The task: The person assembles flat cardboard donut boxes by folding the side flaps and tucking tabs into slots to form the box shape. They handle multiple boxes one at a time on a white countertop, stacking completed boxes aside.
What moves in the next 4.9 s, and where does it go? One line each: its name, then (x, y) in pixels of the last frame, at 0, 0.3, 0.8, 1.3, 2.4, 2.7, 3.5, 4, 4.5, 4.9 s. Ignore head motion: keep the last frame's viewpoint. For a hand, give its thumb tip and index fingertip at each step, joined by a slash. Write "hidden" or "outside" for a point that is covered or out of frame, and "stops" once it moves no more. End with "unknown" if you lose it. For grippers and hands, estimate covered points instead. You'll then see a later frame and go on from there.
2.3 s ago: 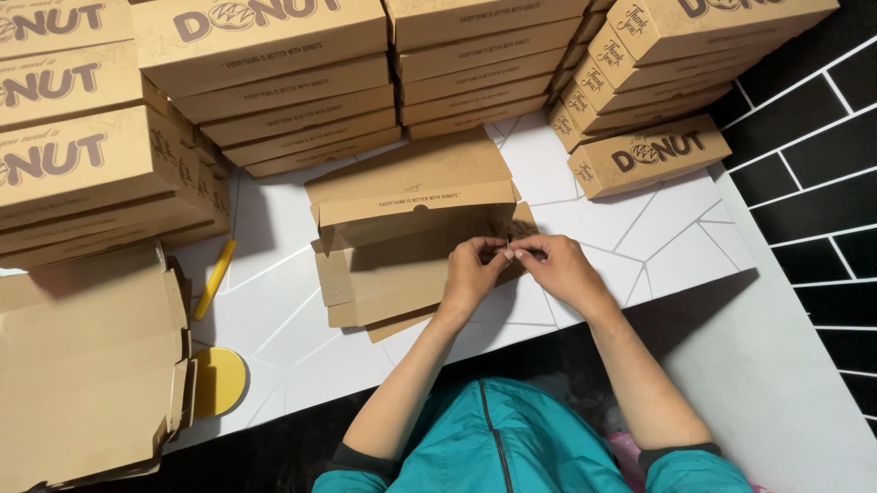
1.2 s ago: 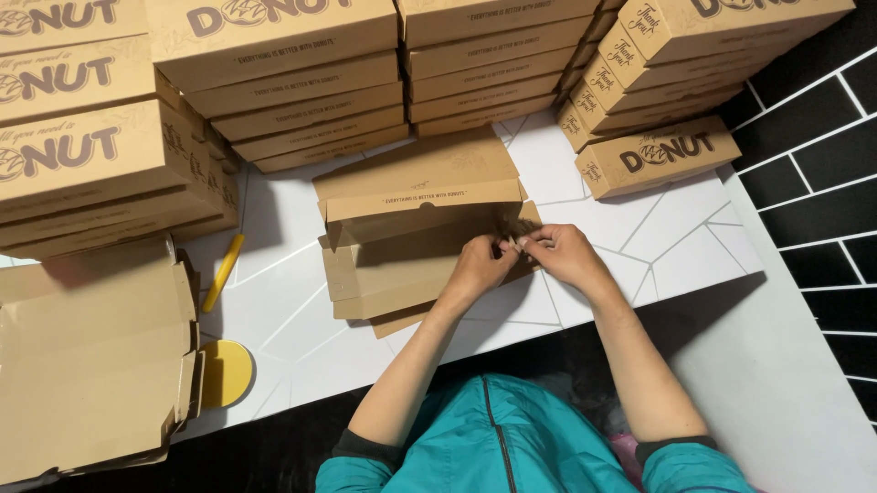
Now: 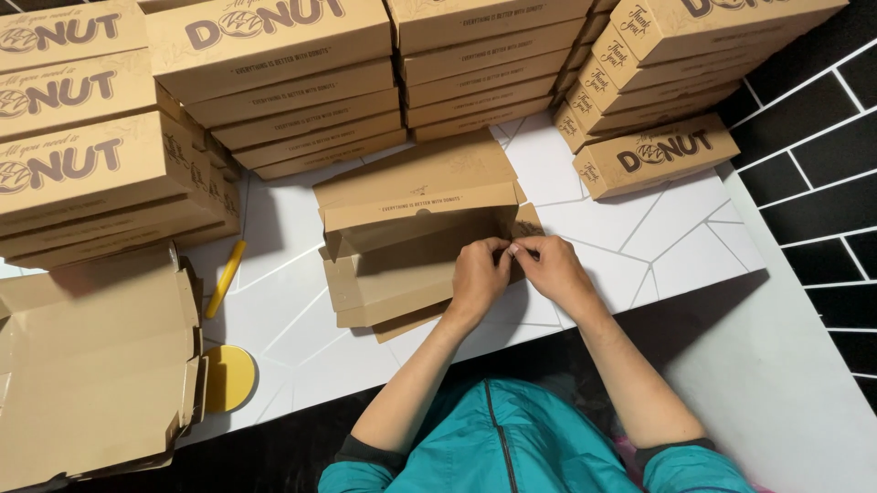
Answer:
partly folded cardboard donut box: (422, 257) (422, 256) (422, 257) (422, 258) (424, 257) (390, 248) (429, 238) (428, 238) (425, 234) (432, 243)
left hand: (509, 252)/(510, 244) (518, 268)/(513, 250) (514, 261)/(506, 245) (514, 258)/(505, 242) (418, 266)/(410, 263) (343, 274)/(328, 270) (345, 261)/(326, 247) (341, 258)/(330, 229) (330, 236)/(325, 218) (338, 256)/(340, 238)
right hand: (515, 249)/(509, 243) (516, 247)/(511, 241) (521, 246)/(516, 242) (517, 246)/(512, 244) (515, 247)/(517, 244) (503, 253)/(516, 253) (455, 283)/(451, 272) (375, 281)/(362, 254) (382, 285)/(360, 267) (379, 283)/(384, 262)

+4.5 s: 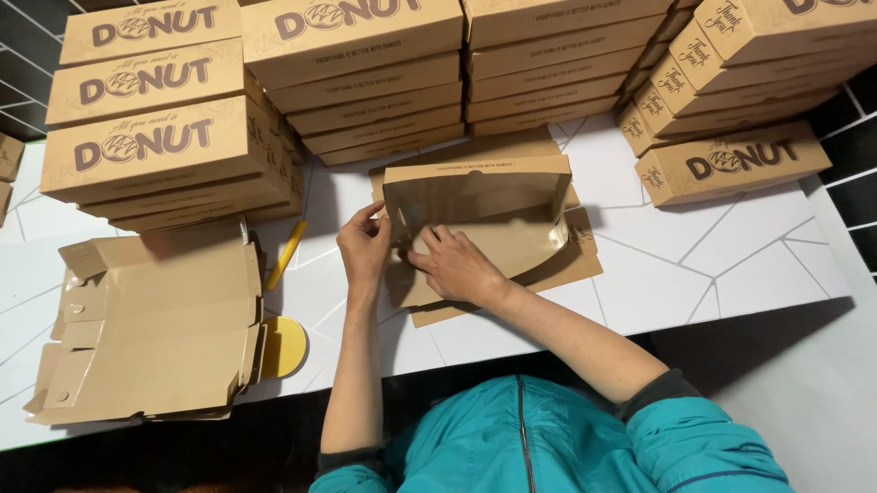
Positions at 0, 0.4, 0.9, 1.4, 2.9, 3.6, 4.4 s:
left hand: (386, 222)/(382, 205) (393, 242)/(395, 225) (396, 233)/(398, 239) (391, 250)/(403, 243) (415, 241)/(412, 247) (385, 247)/(387, 250) (391, 238)/(401, 243)
right hand: (430, 274)/(411, 255) (428, 272)/(434, 252) (424, 269)/(432, 242) (418, 253)/(440, 257) (412, 252)/(431, 257) (408, 254)/(429, 252) (413, 249)/(432, 251)

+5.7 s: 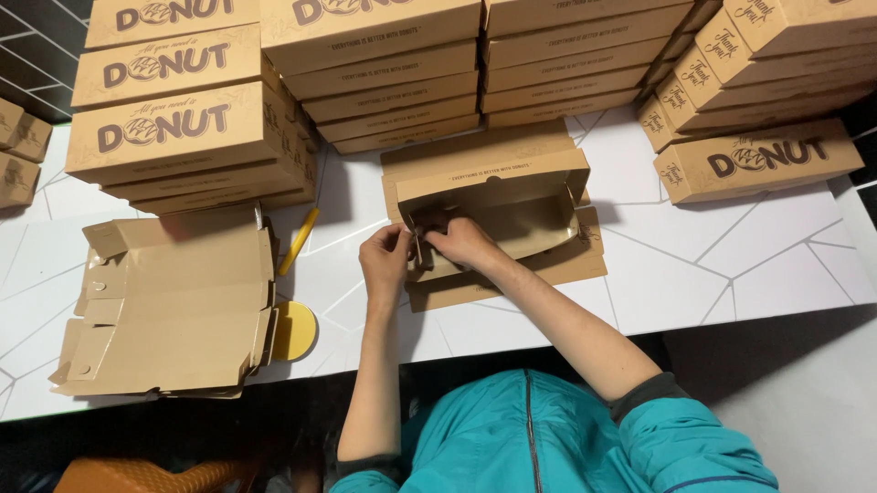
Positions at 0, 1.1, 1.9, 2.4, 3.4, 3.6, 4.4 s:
left hand: (408, 230)/(410, 227) (411, 239)/(410, 233) (405, 271)/(396, 273) (426, 268)/(416, 260) (413, 261)/(413, 258) (417, 260)/(415, 256) (414, 262)/(412, 249)
right hand: (422, 247)/(444, 249) (416, 256)/(427, 244) (402, 247)/(425, 245) (413, 249)/(434, 256) (421, 252)/(432, 258) (422, 251)/(432, 258) (426, 245)/(433, 260)

